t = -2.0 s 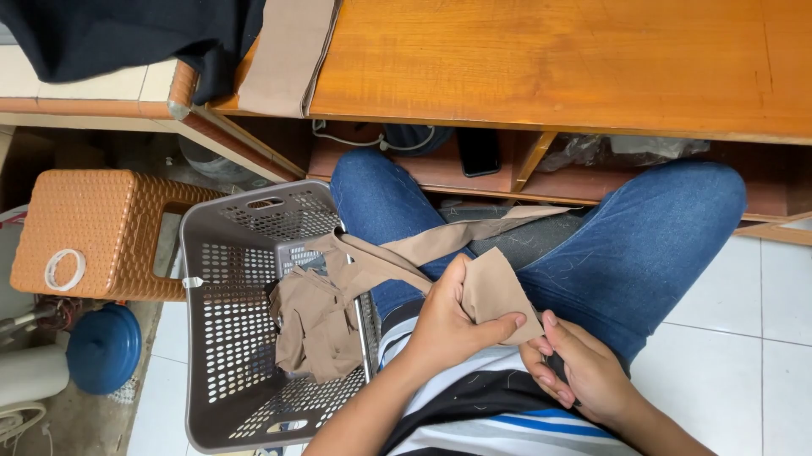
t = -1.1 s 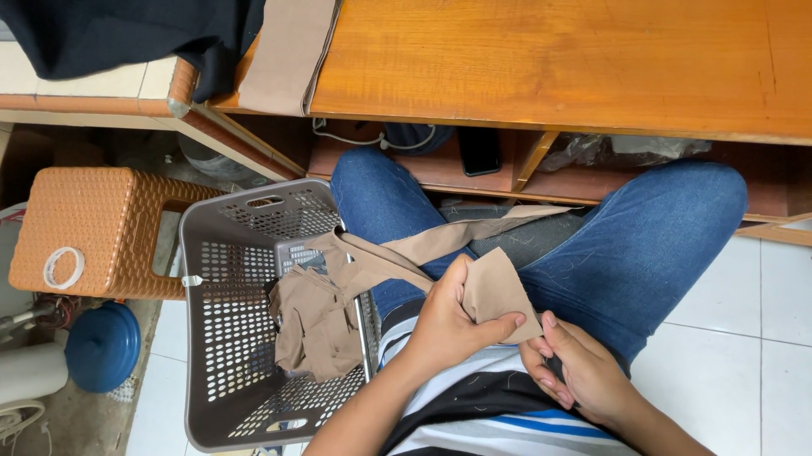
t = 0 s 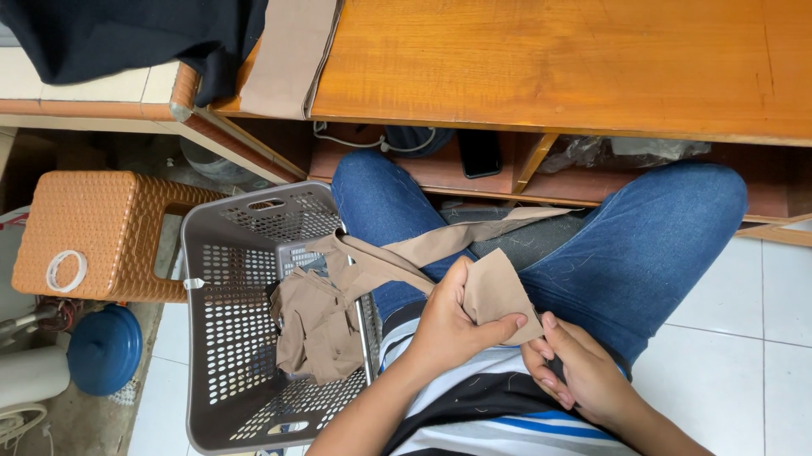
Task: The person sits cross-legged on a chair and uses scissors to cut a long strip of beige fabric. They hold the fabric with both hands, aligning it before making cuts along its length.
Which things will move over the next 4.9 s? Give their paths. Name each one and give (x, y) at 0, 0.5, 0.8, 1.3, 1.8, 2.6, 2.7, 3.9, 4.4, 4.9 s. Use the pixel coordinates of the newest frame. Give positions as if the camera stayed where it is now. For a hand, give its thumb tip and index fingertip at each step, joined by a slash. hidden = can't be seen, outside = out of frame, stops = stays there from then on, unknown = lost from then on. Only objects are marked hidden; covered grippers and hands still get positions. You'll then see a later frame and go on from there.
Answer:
long beige fabric strip: (497, 291) (501, 294) (503, 297) (504, 299) stops
left hand: (522, 320)/(487, 294) (525, 322)/(488, 296) (530, 325)/(491, 294) (535, 331)/(497, 295) (536, 335)/(500, 294) (533, 336)/(500, 295) (534, 336)/(499, 295) (519, 318)/(496, 306) (522, 316)/(498, 294) (527, 321)/(509, 296)
right hand: (546, 311)/(546, 359) (549, 309)/(548, 354) (550, 307)/(546, 353) (547, 307)/(543, 355) (546, 306)/(528, 356) (545, 310)/(503, 337) (545, 310)/(499, 325) (553, 311)/(549, 382) (554, 313)/(547, 356) (552, 313)/(535, 364)

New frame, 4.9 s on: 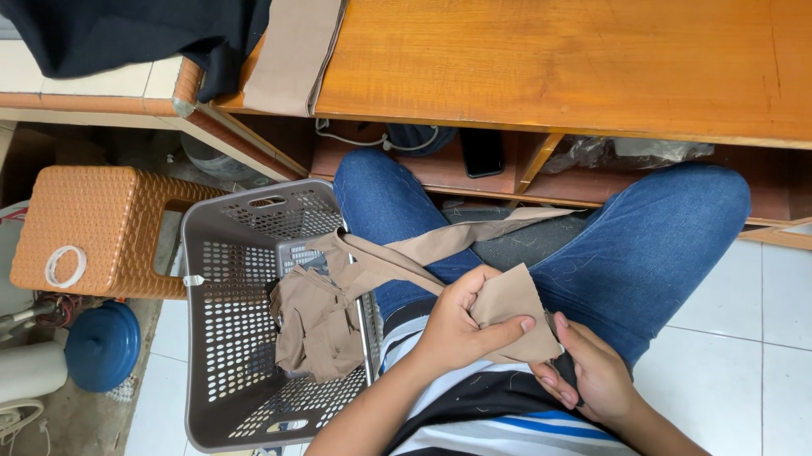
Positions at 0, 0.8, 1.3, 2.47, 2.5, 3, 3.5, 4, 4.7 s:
right hand: (557, 314)/(539, 364) (556, 312)/(532, 360) (555, 311)/(521, 349) (553, 312)/(536, 357) (553, 313)/(537, 359) (560, 308)/(535, 355) (558, 308)/(533, 360) (559, 307)/(539, 365) (555, 307)/(530, 350)

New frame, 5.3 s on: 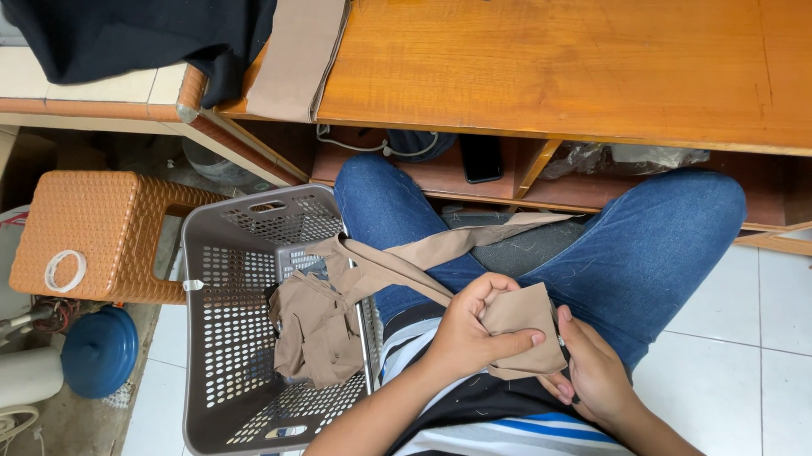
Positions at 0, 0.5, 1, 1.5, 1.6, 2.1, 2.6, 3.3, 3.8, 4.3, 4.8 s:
long beige fabric strip: (521, 315) (522, 318) (523, 320) (522, 320) (522, 320) (524, 324) (524, 325) (523, 326) (505, 305) (507, 316) (499, 303)
left hand: (541, 337)/(519, 301) (541, 340)/(520, 301) (541, 343)/(522, 301) (541, 342)/(522, 300) (541, 342)/(522, 301) (543, 348)/(525, 302) (544, 351)/(527, 303) (542, 352)/(525, 303) (521, 314)/(497, 290) (496, 290)/(492, 297) (520, 315)/(490, 300)
right hand: (562, 307)/(526, 346) (561, 306)/(528, 348) (563, 307)/(536, 357) (559, 308)/(528, 346) (560, 309)/(531, 347) (565, 303)/(534, 341) (565, 302)/(522, 327) (565, 302)/(525, 332) (541, 334)/(542, 336) (537, 334)/(541, 333) (539, 333)/(544, 330)

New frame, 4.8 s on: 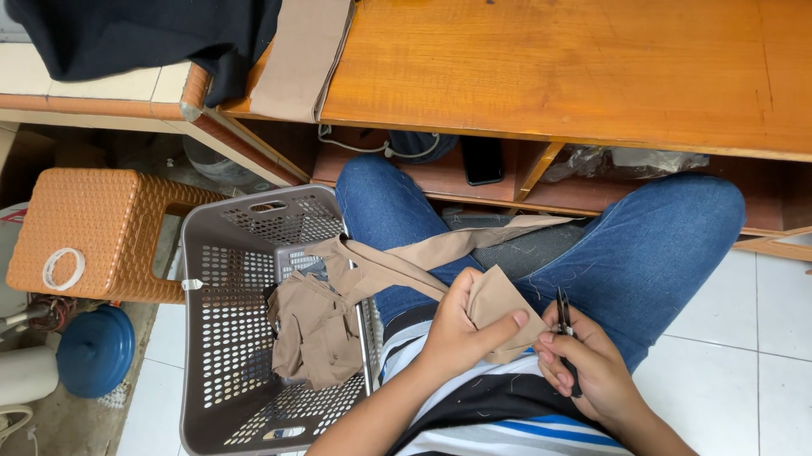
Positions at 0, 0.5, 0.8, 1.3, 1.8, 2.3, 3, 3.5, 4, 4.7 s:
long beige fabric strip: (501, 304) (489, 300) (487, 297) (484, 293) (485, 290) stops
small black scissors: (566, 336) (558, 352) (552, 354) stops
left hand: (523, 315)/(493, 300) (514, 323)/(478, 303) (509, 318)/(479, 300) (506, 313)/(472, 297) (505, 306)/(469, 298) (506, 300)/(471, 299) stops
right hand: (541, 334)/(546, 331) (555, 325)/(521, 352) (542, 323)/(521, 360) (537, 322)/(533, 361) (537, 316)/(539, 358) stops

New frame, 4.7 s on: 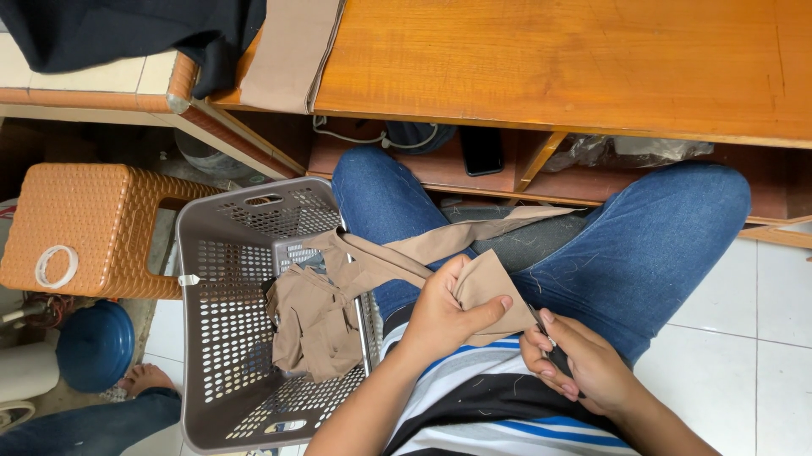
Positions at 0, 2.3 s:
small black scissors: (552, 348) outside
left hand: (507, 299)/(477, 295) (245, 261)/(234, 241)
right hand: (542, 309)/(545, 353) (809, 274)/outside

